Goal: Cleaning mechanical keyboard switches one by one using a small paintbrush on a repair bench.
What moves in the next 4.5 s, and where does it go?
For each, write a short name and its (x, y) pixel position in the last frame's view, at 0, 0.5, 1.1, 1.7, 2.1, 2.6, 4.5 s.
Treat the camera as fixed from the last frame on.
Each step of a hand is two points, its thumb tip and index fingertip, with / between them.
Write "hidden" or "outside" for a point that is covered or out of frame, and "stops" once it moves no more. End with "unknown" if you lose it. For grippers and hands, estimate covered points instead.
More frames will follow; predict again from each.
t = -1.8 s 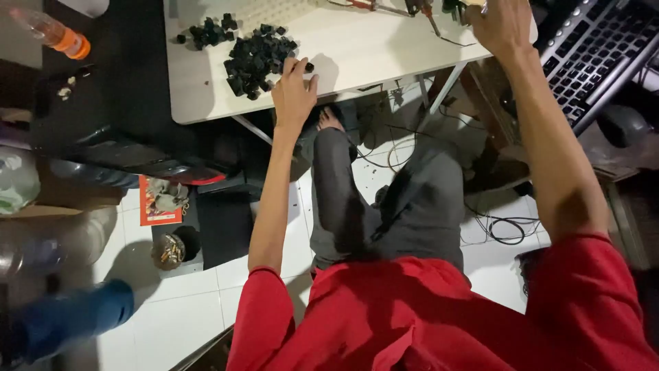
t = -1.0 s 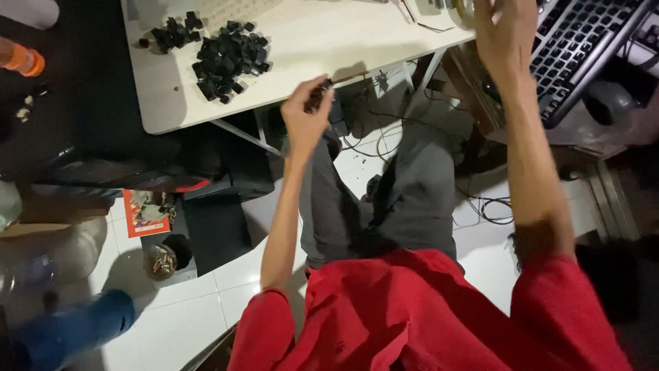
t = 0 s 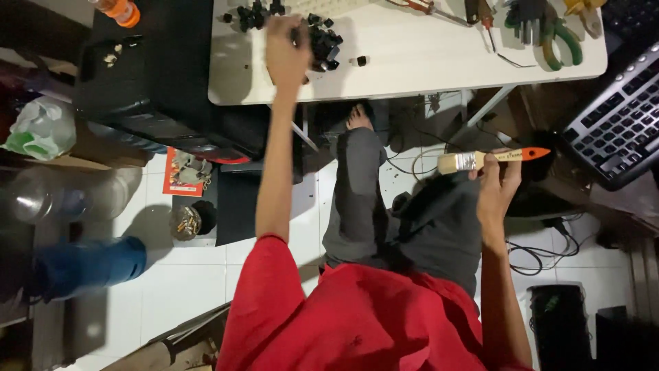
small paintbrush with orange-tipped handle: (492, 159) (482, 176) (475, 181) (519, 187) (486, 171) (487, 163) (424, 145)
black keycap: hidden hidden hidden (446, 153) (432, 152) (365, 53) (461, 44)
left hand: (301, 30)/(299, 19) (249, 27)/(241, 20) (297, 53)/(298, 53) (437, 154)/(445, 147) (428, 156)/(432, 150) (368, 59)/(359, 53) unknown
right hand: (491, 154)/(491, 156) (482, 171)/(482, 174) (475, 176)/(476, 175) (510, 181)/(507, 171) (481, 167)/(477, 160) (482, 162)/(470, 163) (418, 149)/(412, 152)

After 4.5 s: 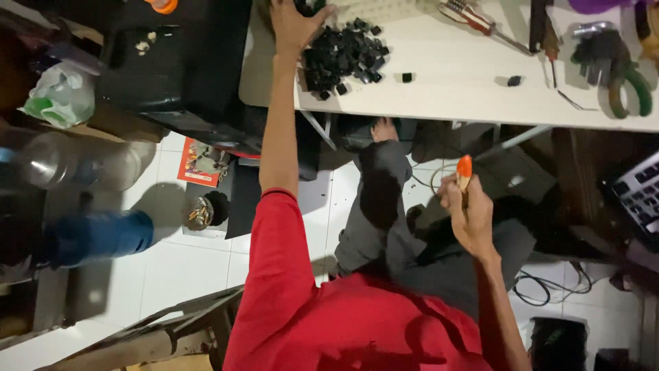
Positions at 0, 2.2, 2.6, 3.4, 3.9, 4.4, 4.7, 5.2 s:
small paintbrush with orange-tipped handle: (462, 181) (472, 201) (481, 200) (478, 200) (481, 201) (481, 201) (482, 199) (490, 199)
small bunch of black keycaps: hidden hidden (504, 49) (525, 65) (529, 66) (529, 58) (535, 53) (520, 75)
right hand: (455, 185)/(447, 186) (465, 207)/(459, 205) (473, 208)/(470, 212) (468, 210)/(467, 209) (472, 210)/(469, 210) (472, 210)/(470, 211) (473, 209)/(469, 208) (483, 207)/(474, 207)

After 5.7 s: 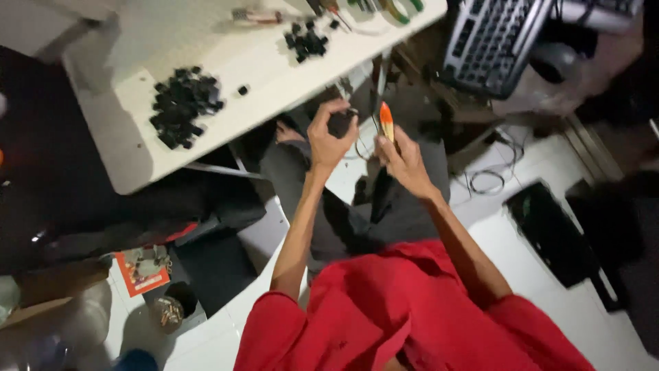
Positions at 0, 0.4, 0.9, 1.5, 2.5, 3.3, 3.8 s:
small paintbrush with orange-tipped handle: (387, 130) (397, 125) (391, 120) (372, 124) (384, 117) (372, 122) (379, 124)
black keycap: (351, 111) (351, 126) (345, 126) (340, 132) (346, 125) (339, 126) (340, 130)
left hand: (356, 116)/(348, 106) (353, 129)/(350, 116) (345, 131)/(346, 116) (334, 135)/(344, 124) (343, 129)/(351, 121) (336, 129)/(344, 119) (337, 132)/(347, 121)
right hand: (381, 137)/(379, 146) (390, 119)/(378, 127) (388, 118)/(383, 113) (367, 127)/(369, 122) (375, 121)/(377, 114) (369, 126)/(368, 123) (370, 126)/(370, 121)

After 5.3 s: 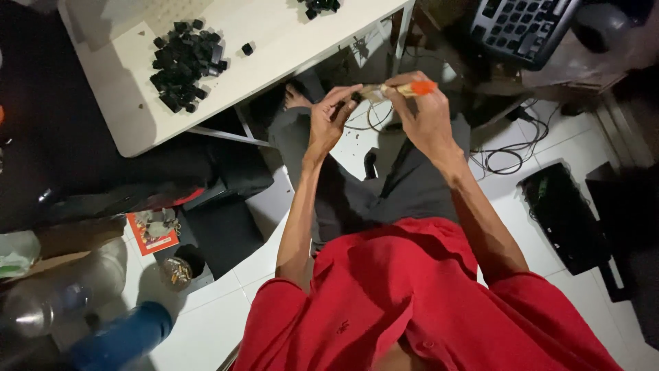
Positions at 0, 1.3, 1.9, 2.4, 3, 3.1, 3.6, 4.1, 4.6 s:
small paintbrush with orange-tipped handle: (397, 91) (403, 88) (399, 89) (409, 88) (403, 91) (397, 85) (412, 88) (407, 85) (400, 81)
black keycap: (356, 97) (360, 91) (358, 84) (361, 84) (358, 88) (360, 86) (357, 81) (355, 72) (348, 68)
left hand: (355, 101)/(362, 84) (366, 90)/(369, 75) (364, 84)/(369, 70) (368, 88)/(375, 72) (362, 88)/(372, 75) (363, 89)/(373, 76) (358, 82)/(369, 66) (352, 74)/(361, 53) (344, 72)/(350, 50)
right hand: (388, 89)/(389, 86) (398, 87)/(396, 86) (397, 88)/(397, 85) (394, 87)/(394, 83) (394, 90)/(394, 84) (391, 88)/(392, 83) (403, 84)/(402, 81) (396, 82)/(394, 76) (391, 83)/(391, 79)

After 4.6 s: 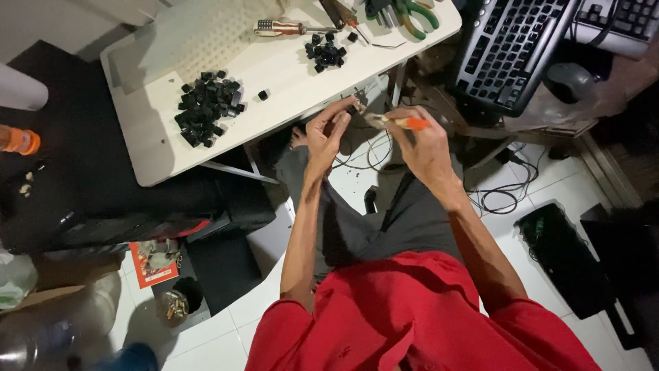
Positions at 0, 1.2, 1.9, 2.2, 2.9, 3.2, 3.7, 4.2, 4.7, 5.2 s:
small paintbrush with orange-tipped handle: (396, 122) (397, 114) (399, 119) (397, 118) (404, 120) (404, 121) (408, 124) (403, 121) (409, 119) (405, 124)
black keycap: (352, 110) (357, 116) (354, 121) (356, 121) (356, 124) (359, 125) (360, 126) (357, 116) (359, 122) (308, 89)
left hand: (348, 114)/(353, 96) (357, 119)/(363, 106) (354, 123)/(356, 107) (356, 125)/(356, 107) (362, 128)/(363, 112) (363, 130)/(365, 116) (362, 128)/(366, 116) (363, 117)/(358, 115) (357, 118)/(354, 121) (316, 87)/(308, 91)
right hand: (388, 123)/(389, 120) (392, 115)/(392, 112) (391, 118)/(388, 114) (391, 118)/(393, 119) (398, 118)/(395, 116) (399, 119)/(395, 118) (401, 121)/(398, 121) (400, 119)/(398, 119) (402, 116)/(399, 116) (398, 125)/(398, 122)

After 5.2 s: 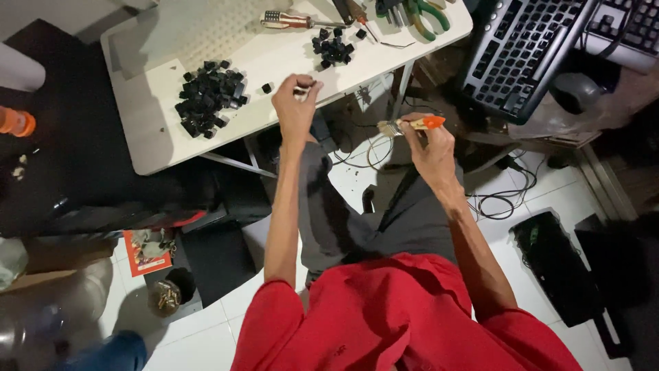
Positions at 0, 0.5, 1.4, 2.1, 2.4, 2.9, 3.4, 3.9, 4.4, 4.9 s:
small paintbrush with orange-tipped handle: (411, 125) (406, 134) (411, 138) (415, 138) (411, 139) (409, 139) (409, 142) (409, 145) (409, 145) (403, 148)
black keycap: (267, 89) (274, 83) (287, 73) hidden hidden hidden hidden hidden hidden hidden
small bunch of black keycaps: (333, 47) (333, 47) (333, 47) (333, 47) (333, 47) (333, 47) (335, 48) (347, 35) (352, 42) (349, 43)
black keycap: (314, 83) (270, 78) (295, 73) hidden hidden hidden (296, 73) (296, 73) (296, 73) (298, 59)
left hand: (322, 82)/(314, 85) (278, 78)/(268, 77) (311, 72)/(297, 69) (333, 65)/(319, 61) (332, 65)/(320, 64) (332, 69)/(320, 66) (334, 51)/(328, 49) (343, 27)/(333, 20) (337, 32)/(327, 22) (308, 61)/(300, 53)
right hand: (404, 126)/(404, 122) (399, 135)/(400, 130) (404, 139)/(406, 133) (407, 140)/(408, 134) (405, 142)/(406, 136) (402, 143)/(403, 136) (402, 145)/(403, 140) (403, 148)/(403, 141) (402, 148)/(402, 142) (398, 149)/(398, 146)

